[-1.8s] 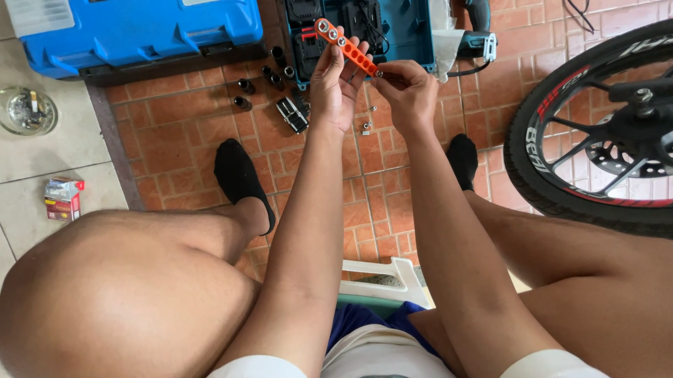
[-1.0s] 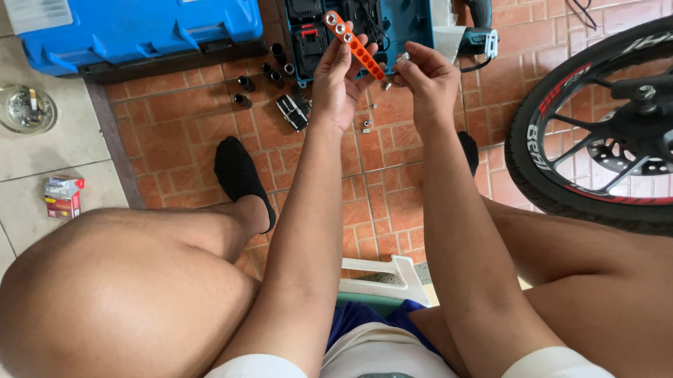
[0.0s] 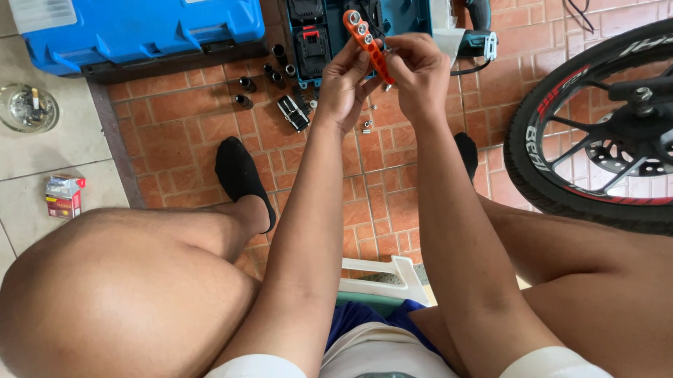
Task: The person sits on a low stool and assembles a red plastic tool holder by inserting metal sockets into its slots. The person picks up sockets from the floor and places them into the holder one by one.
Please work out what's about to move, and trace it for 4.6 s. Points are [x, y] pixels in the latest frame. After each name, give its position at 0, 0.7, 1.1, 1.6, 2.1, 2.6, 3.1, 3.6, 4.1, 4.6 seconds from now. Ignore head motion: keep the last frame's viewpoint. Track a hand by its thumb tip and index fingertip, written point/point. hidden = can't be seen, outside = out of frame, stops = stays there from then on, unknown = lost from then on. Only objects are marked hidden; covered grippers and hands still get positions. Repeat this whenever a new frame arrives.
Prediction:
orange-red plastic socket holder: [370, 46] [370, 42] [369, 42] [374, 52] [377, 63] [370, 74] [386, 63] [368, 80] [387, 52] [380, 44]
small chrome socket: [380, 44] [378, 51] [379, 50] hidden hidden hidden hidden hidden [427, 33] [408, 49]
left hand: [369, 53]/[371, 30] [373, 56]/[378, 34] [372, 57]/[375, 34] [373, 59]/[370, 33] [374, 65]/[382, 47] [370, 47]/[383, 57] [383, 49]/[395, 64] [359, 44]/[387, 61] [375, 11]/[409, 24] [357, 6]/[398, 5]
right hand: [391, 53]/[384, 43] [379, 58]/[381, 44] [380, 58]/[381, 48] [386, 49]/[392, 44] [409, 25]/[406, 37] [380, 43]/[386, 45] [392, 46]/[393, 55] [418, 58]/[402, 47] [435, 29]/[438, 31] [422, 47]/[416, 37]

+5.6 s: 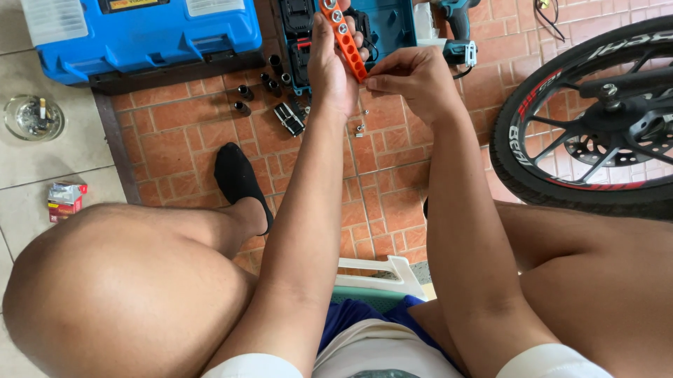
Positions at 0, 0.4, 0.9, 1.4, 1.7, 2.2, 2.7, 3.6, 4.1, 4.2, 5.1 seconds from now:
orange-red plastic socket holder: [345, 40] [348, 43] [335, 40] [340, 41] [340, 40] [331, 36] [339, 39] [340, 76] [338, 118] [339, 117] [375, 10]
small chrome socket: hidden hidden [364, 75] [375, 65] [369, 68] [359, 74] [363, 77] [356, 106] [356, 136] [356, 137] [397, 43]
medium chrome socket: [359, 128] [359, 128] [359, 128] [359, 128] [359, 128] [359, 128] [359, 128] [359, 128] [365, 133] [365, 130] [421, 8]
left hand: [315, 19]/[344, 5] [319, 21]/[351, 5] [304, 24]/[330, 4] [307, 24]/[330, 2] [313, 22]/[331, 9] [298, 19]/[326, 1] [305, 21]/[335, 8] [322, 57]/[339, 53] [326, 102]/[332, 104] [329, 100]/[333, 105] outside
right hand: [366, 82]/[368, 75] [365, 82]/[371, 77] [364, 91]/[361, 68] [371, 69]/[366, 51] [368, 82]/[364, 74] [355, 90]/[357, 66] [366, 74]/[364, 72] [380, 90]/[374, 92] [361, 138]/[357, 132] [358, 136]/[357, 129] [419, 30]/[422, 17]

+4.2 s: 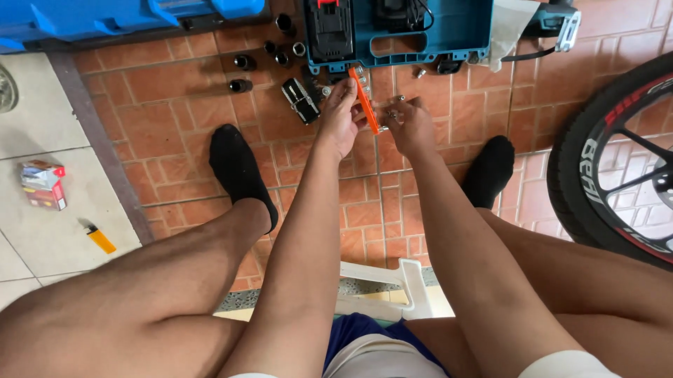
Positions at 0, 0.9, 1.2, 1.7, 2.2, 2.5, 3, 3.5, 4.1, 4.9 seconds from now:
orange-red plastic socket holder: [365, 101] [454, 8] [492, 2] hidden hidden hidden outside outside outside hidden
small chrome socket: [383, 129] [477, 72] [509, 117] outside [619, 190] [622, 166] [558, 122] [531, 107] [551, 112] [585, 120]
medium chrome socket: [395, 114] [541, 35] [659, 89] hidden hidden hidden hidden hidden [665, 181] hidden
left hand: [355, 78]/[358, 81] outside outside unknown
right hand: [385, 118]/[385, 109] [521, 49]/[532, 24] [595, 75]/[636, 33] unknown

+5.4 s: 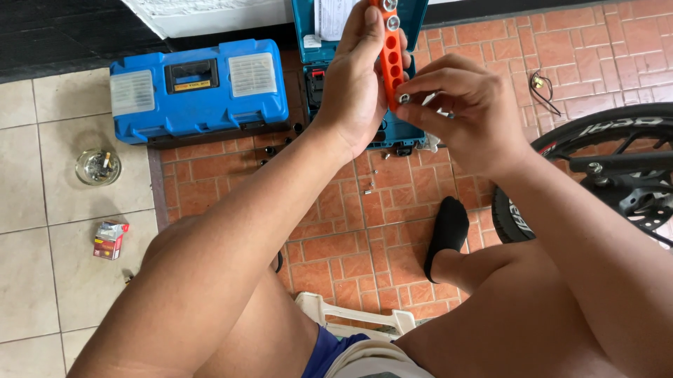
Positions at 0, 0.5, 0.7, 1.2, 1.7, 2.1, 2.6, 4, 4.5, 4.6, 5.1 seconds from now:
orange-red plastic socket holder: [391, 46] [399, 51] [404, 54] [411, 63] [415, 64] [424, 66] [416, 72] [407, 65] [413, 65] [417, 67] [390, 88]
small chrome socket: [400, 112] [402, 116] [404, 121] [406, 127] [412, 129] [409, 127] [416, 132] [400, 123] [414, 127] [421, 128] [379, 136]
medium chrome socket: [404, 99] [446, 68] [450, 69] [438, 81] [427, 71] [427, 72] [427, 72] hidden hidden hidden [386, 100]
left hand: [374, 15]/[397, 7] [379, 19]/[405, 6] [387, 21]/[421, 1] [400, 28]/[435, 6] [412, 40]/[436, 24] [430, 49]/[449, 22] [416, 44]/[436, 30] [400, 33]/[429, 22] [397, 33]/[426, 23] [402, 33]/[427, 29] [383, 61]/[404, 58]
right hand: [398, 110]/[397, 92] [456, 67]/[443, 49] [461, 62]/[447, 62] [444, 87]/[439, 72] [427, 78]/[440, 66] [425, 81]/[468, 57] [421, 81]/[438, 67] [416, 76]/[418, 55] [414, 75]/[408, 96] [415, 75]/[422, 99] [429, 63]/[402, 93]

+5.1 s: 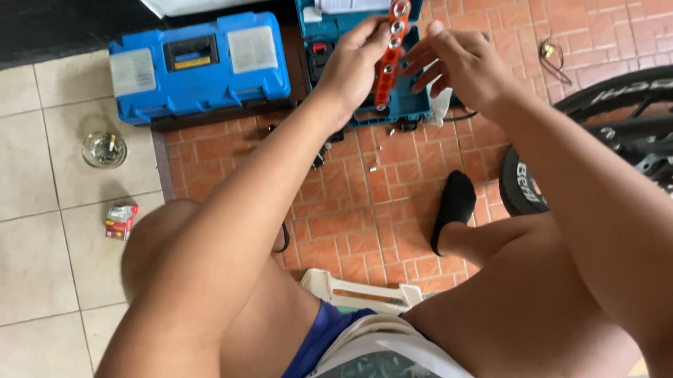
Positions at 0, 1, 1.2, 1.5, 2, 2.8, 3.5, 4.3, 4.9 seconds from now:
orange-red plastic socket holder: [391, 56] [372, 169] [372, 163] [367, 159] [404, 11] [398, 24] [401, 23] [388, 8] [380, 6]
small chrome socket: [381, 107] [366, 190] [366, 186] [364, 183] [404, 71] [397, 92] [407, 88] [402, 75] [395, 75]
medium chrome socket: [388, 69] [372, 173] [371, 168] [366, 164] [404, 24] [399, 41] [399, 33] [398, 24] [389, 22]
chrome socket: [391, 131] [396, 147] [398, 135] [403, 107] outside [407, 20] [410, 19] [404, 46] hidden
left hand: [384, 27]/[405, 24] [377, 159]/[374, 154] [370, 151]/[376, 149] [364, 147]/[370, 142] outside [390, 5]/outside [395, 8]/outside outside outside
right hand: [431, 26]/[404, 62] [395, 150]/[396, 146] [394, 159]/[396, 157] [398, 163]/[397, 161] outside [410, 29]/[418, 21] [412, 31]/[419, 16] [404, 54]/[403, 45] [387, 50]/[384, 52]

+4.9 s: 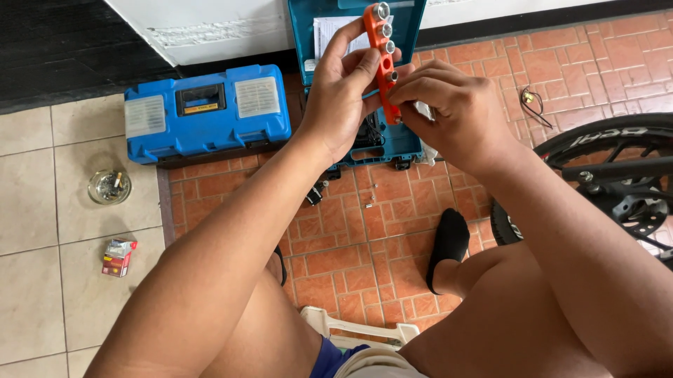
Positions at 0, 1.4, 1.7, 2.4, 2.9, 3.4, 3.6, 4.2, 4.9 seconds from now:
orange-red plastic socket holder: [385, 64] [386, 62] [384, 60] [399, 69] [406, 72] [407, 77] [407, 73] [397, 66] [400, 65]
small chrome socket: [399, 121] [394, 118] [395, 117] [405, 126] [416, 128] [409, 129] [412, 130] [411, 118] [412, 116]
medium chrome socket: [392, 77] [390, 75] [388, 73] [405, 83] [415, 88] [412, 84] [410, 82] [407, 78] hidden
chrome socket: hidden [398, 102] [413, 95] [418, 72] [417, 76] [416, 83] [416, 79] [410, 87] [410, 79]
left hand: [377, 50]/[378, 19] [373, 47]/[379, 13] [371, 43]/[378, 11] [392, 57]/[396, 23] [407, 71]/[397, 26] [411, 78]/[407, 31] [409, 73]/[406, 29] [391, 58]/[385, 19] [399, 61]/[384, 18]
right hand: [392, 100]/[389, 103] [384, 106]/[392, 97] [418, 102]/[404, 80] [423, 73]/[425, 66] [418, 77]/[429, 73] [416, 85]/[428, 79] [417, 84]/[432, 76] [412, 88]/[423, 80] [406, 91]/[428, 79]

